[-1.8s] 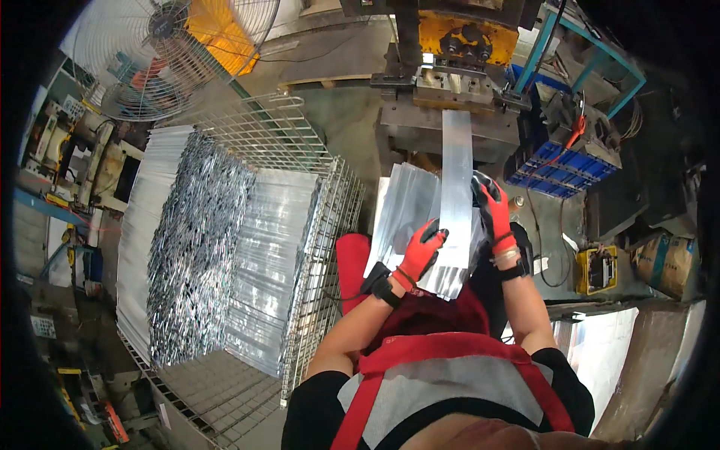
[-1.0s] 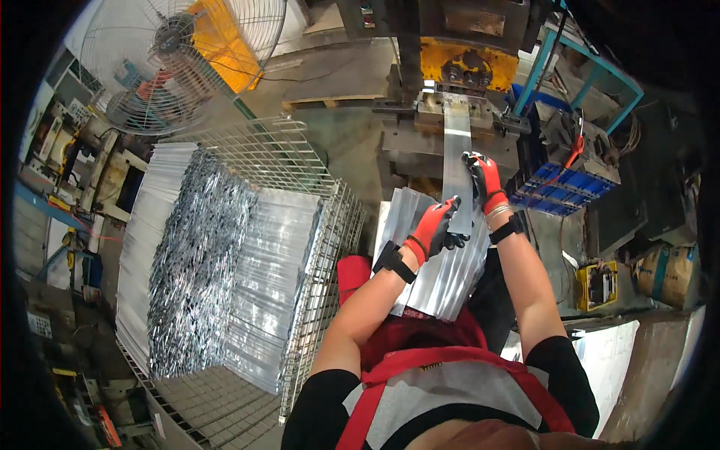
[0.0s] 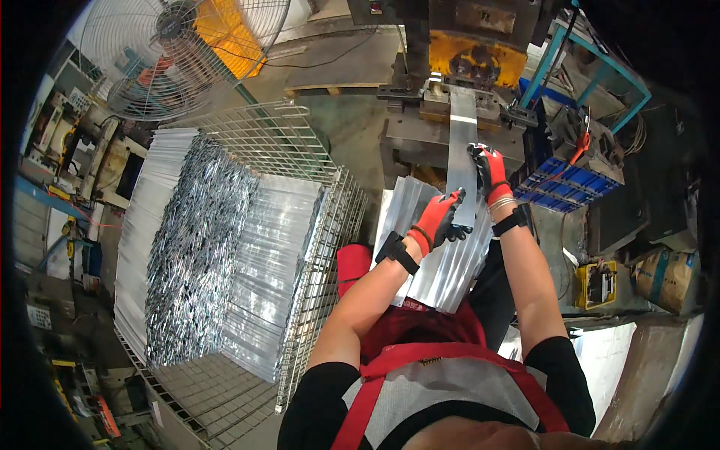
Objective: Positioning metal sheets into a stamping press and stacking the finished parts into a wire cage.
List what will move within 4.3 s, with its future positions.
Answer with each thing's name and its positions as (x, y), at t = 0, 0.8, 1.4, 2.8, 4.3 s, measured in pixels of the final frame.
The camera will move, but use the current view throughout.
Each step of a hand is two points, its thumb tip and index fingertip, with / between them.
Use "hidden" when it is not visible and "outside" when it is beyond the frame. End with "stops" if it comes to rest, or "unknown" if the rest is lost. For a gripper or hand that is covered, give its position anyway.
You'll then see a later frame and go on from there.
flat metal strip: (462, 155) (475, 201) (470, 168) (464, 156) hidden
left hand: (458, 192)/(462, 201) (426, 237)/(421, 223) (454, 214)/(466, 210) (460, 194)/(461, 206) (443, 284)/(425, 270)
right hand: (474, 147)/(469, 147) (483, 210)/(474, 179) (481, 155)/(482, 161) (475, 148)/(473, 148) (488, 245)/(476, 241)

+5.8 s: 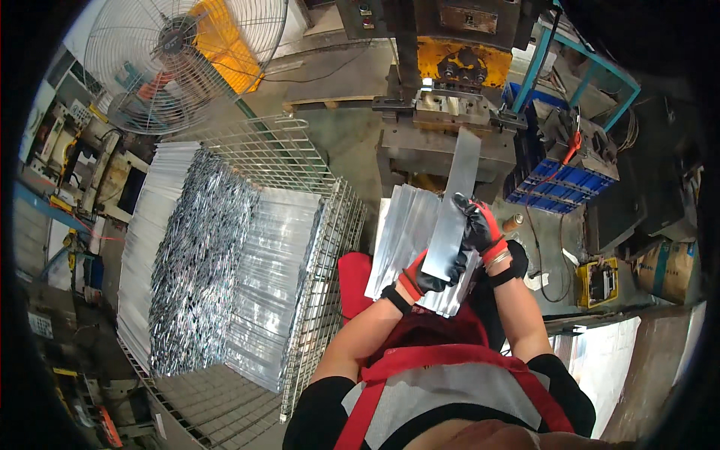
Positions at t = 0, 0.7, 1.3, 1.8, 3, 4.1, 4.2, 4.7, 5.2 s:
flat metal strip: (453, 204) (458, 161) (455, 163) (456, 165) (469, 175) (457, 162) (454, 164) (461, 201) (415, 245)
left hand: (445, 243)/(464, 248) (448, 192)/(461, 196) (449, 192)/(447, 205) (451, 195)/(447, 206) (434, 212)/(448, 211) (451, 191)/(462, 200) (445, 191)/(455, 198) (453, 238)/(453, 239) (406, 269)/(398, 271)
right hand: (462, 204)/(456, 207) (462, 150)/(460, 155) (461, 154)/(454, 152) (461, 155)/(456, 154) (474, 169)/(477, 176) (465, 153)/(461, 154) (459, 153)/(456, 154) (476, 198)/(464, 195) (481, 250)/(471, 247)

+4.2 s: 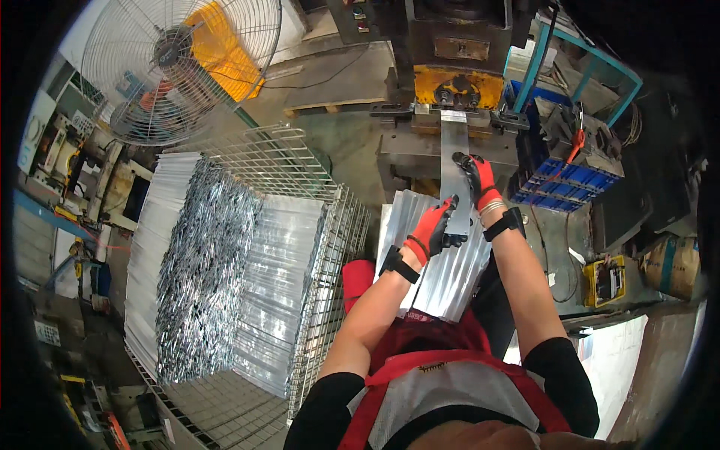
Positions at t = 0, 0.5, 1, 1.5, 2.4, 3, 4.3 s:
flat metal strip: (454, 169) (462, 206) (417, 251) (416, 257) hidden hidden hidden
flat metal strip: hidden hidden hidden hidden (468, 214) (458, 174) (457, 166)
left hand: (446, 197)/(457, 204) (454, 245)/(455, 246) (409, 276)/(401, 278) (403, 267)/(382, 261) (450, 263)/(452, 255) (454, 211)/(460, 222) (451, 200)/(461, 204)
right hand: (460, 158)/(456, 158) (478, 203)/(465, 200) (484, 255)/(474, 253) (486, 261)/(476, 258) (474, 214)/(471, 204) (466, 168)/(458, 167) (466, 158)/(458, 154)

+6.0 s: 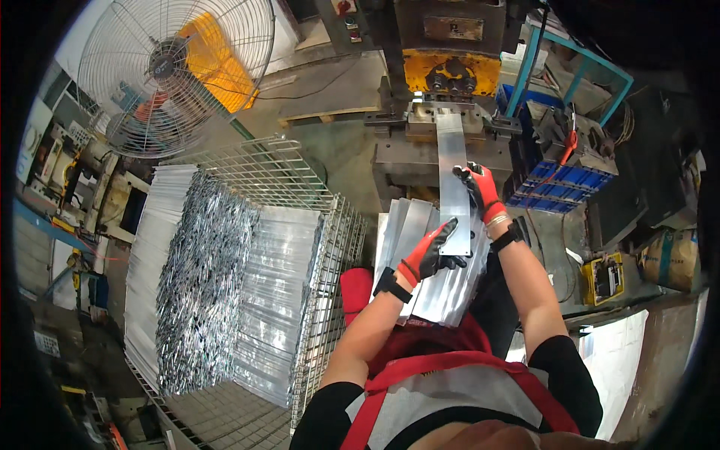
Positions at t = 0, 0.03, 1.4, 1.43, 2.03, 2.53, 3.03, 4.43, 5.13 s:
flat metal strip: (453, 180) (452, 178) (448, 171) (449, 173) (456, 256) (406, 261) hidden hidden hidden
stack of metal strips: (404, 240) (404, 240) (404, 240) (404, 240) (404, 240) (404, 240) (398, 267) (380, 281) (377, 284)
left hand: (446, 227)/(458, 226) (448, 225)/(461, 224) (447, 207)/(460, 211) (446, 207)/(460, 212) (444, 306)/(444, 296) (412, 294)/(381, 278) (384, 290)/(375, 278) (376, 305)/(386, 301) (367, 308)/(374, 305)
right hand: (462, 168)/(461, 173) (460, 165)/(459, 169) (460, 159)/(455, 157) (461, 158)/(455, 156) (465, 254)/(447, 249) (456, 268)/(446, 266) (413, 284)/(410, 258) (410, 292)/(410, 274) (394, 293)/(411, 281)

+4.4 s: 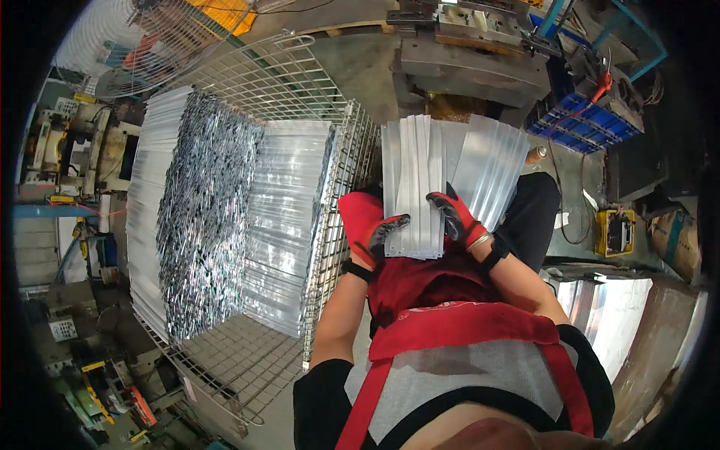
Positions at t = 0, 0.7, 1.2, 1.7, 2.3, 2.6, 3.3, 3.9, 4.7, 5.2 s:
stack of metal strips: (413, 187) (407, 193) (397, 195) (385, 205) (383, 223) (379, 225) (385, 220) (375, 225) (374, 224) (347, 233)
left hand: (396, 221)/(407, 217) (385, 225)/(392, 222) (400, 225)/(412, 218) (420, 235)/(432, 227) (422, 230)/(435, 222) (430, 243)/(444, 236) (437, 240)/(435, 229) (432, 240)/(430, 223) (434, 243)/(428, 224) (411, 252)/(423, 243)
right hand: (436, 207)/(433, 188) (417, 208)/(434, 195) (453, 217)/(440, 207) (451, 215)/(446, 202) (467, 221)/(455, 211) (461, 218)/(455, 207) (451, 225)/(451, 207) (453, 247)/(454, 205) (442, 231)/(444, 221) (448, 238)/(446, 217)

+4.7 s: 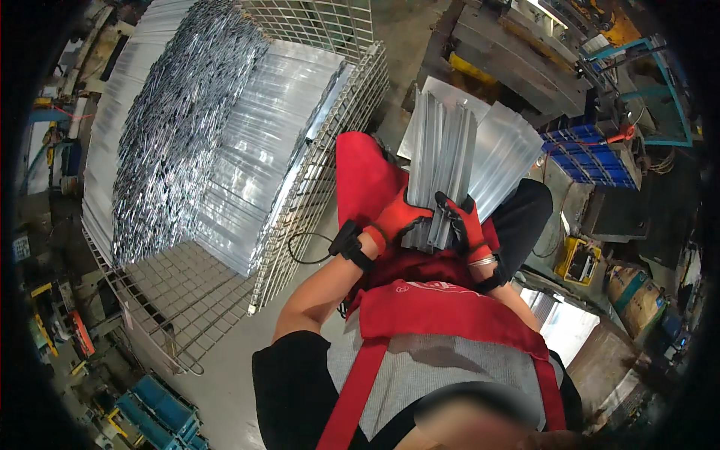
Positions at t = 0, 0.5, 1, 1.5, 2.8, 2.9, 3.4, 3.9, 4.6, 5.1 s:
stack of metal strips: (440, 171) (432, 173) (434, 171) (424, 161) (324, 146) (276, 154) (242, 172) (260, 165) (265, 155) (270, 155)
left hand: (430, 211)/(428, 190) (406, 213)/(420, 207) (420, 193)/(442, 198) (433, 190)/(437, 180) (335, 186)/(342, 179) (283, 189)/(298, 182) (252, 187)/(257, 185) (267, 196)/(268, 208) (275, 183)/(287, 182) (299, 181)/(310, 181)
right hand: (442, 202)/(444, 192) (449, 211)/(451, 189) (460, 216)/(449, 204) (469, 196)/(461, 182) (379, 157)/(364, 136) (322, 161)/(310, 139) (258, 167)/(259, 161) (287, 158)/(289, 146) (298, 156)/(296, 160) (298, 172)/(296, 172)

